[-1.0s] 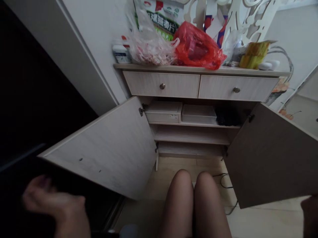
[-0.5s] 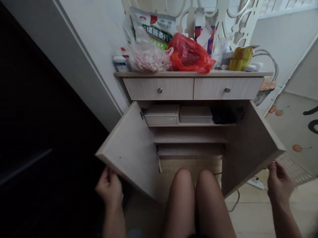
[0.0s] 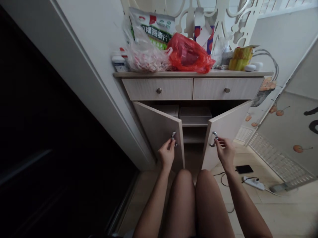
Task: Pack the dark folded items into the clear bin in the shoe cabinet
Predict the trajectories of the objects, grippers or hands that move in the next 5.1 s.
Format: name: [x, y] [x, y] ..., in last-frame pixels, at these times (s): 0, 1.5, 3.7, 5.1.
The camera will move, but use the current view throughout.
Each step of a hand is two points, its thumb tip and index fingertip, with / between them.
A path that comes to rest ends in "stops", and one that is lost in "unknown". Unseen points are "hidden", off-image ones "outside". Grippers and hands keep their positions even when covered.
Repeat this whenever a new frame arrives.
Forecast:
left cabinet door: [160, 136] [164, 129] [166, 129] [152, 140]
right cabinet door: [226, 132] [219, 127] [219, 129] [235, 141]
left hand: [174, 141]/[176, 138] [188, 119]/[189, 120] [186, 114]/[187, 124] [151, 156]/[151, 156]
right hand: [216, 140]/[216, 140] [195, 114]/[196, 118] [200, 114]/[199, 121] [239, 154]/[236, 153]

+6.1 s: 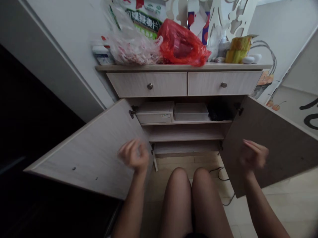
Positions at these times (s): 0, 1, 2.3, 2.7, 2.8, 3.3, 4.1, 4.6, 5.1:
clear plastic bin: [191, 112] [195, 139] [192, 161] stops
dark plaid folded umbrella: hidden [213, 112] [212, 109] [205, 124] [202, 135] [191, 155] [193, 152] stops
navy folded umbrella: hidden hidden hidden [220, 111] [220, 111] [220, 111] [219, 110] [216, 113] [203, 134]
left hand: [142, 144]/[141, 139] [176, 150]/[179, 151] [168, 170]/[172, 170] [168, 171]/[173, 170] stops
right hand: [232, 137]/[230, 134] [216, 148]/[213, 150] [212, 118]/[213, 115] [215, 134]/[213, 129] [216, 141]/[212, 136] [206, 156]/[199, 151] [216, 117]/[219, 115] [219, 117]/[220, 114] [215, 138]/[213, 134]

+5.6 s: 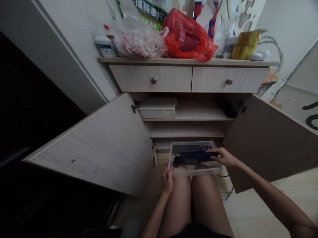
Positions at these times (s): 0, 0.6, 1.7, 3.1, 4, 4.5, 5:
clear plastic bin: [194, 159] [194, 159] [195, 158] [196, 159] [196, 158] [196, 158] [202, 154]
white box shell: [157, 108] [157, 108] [157, 108] [157, 108] [166, 108] [174, 111] [160, 122]
black patterned folded umbrella: [227, 108] [227, 108] [211, 124] [198, 165] stops
left hand: [170, 167]/[174, 163] [170, 166]/[174, 165] [171, 166]/[174, 164] [170, 164]/[174, 161] [178, 110]/[178, 109] [160, 108]/[159, 111] [139, 126]/[141, 126]
right hand: [209, 158]/[205, 153] [210, 135]/[207, 132] [223, 134]/[223, 131] [212, 152]/[205, 154] [215, 151]/[207, 152] [215, 151]/[207, 152] unknown

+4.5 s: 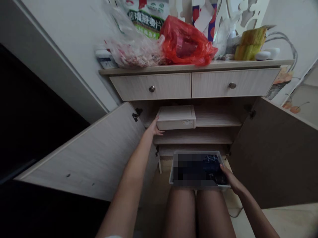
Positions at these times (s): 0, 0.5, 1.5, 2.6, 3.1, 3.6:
clear plastic bin: [199, 170] [205, 166] [219, 156] hidden hidden hidden
white box shell: [176, 118] [161, 130] [167, 151] [193, 151] [192, 122] [191, 117]
left hand: [161, 115]/[160, 118] [139, 135]/[142, 135] [141, 159]/[145, 155] [166, 156]/[168, 155] [172, 121]/[172, 124] [171, 118]/[172, 121]

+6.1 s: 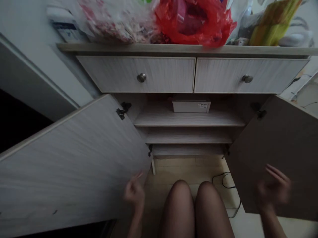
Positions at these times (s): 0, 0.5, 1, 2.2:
left cabinet door: [79, 169] [79, 169] [126, 156] [155, 130]
right cabinet door: [278, 155] [278, 155] [254, 148] [225, 127]

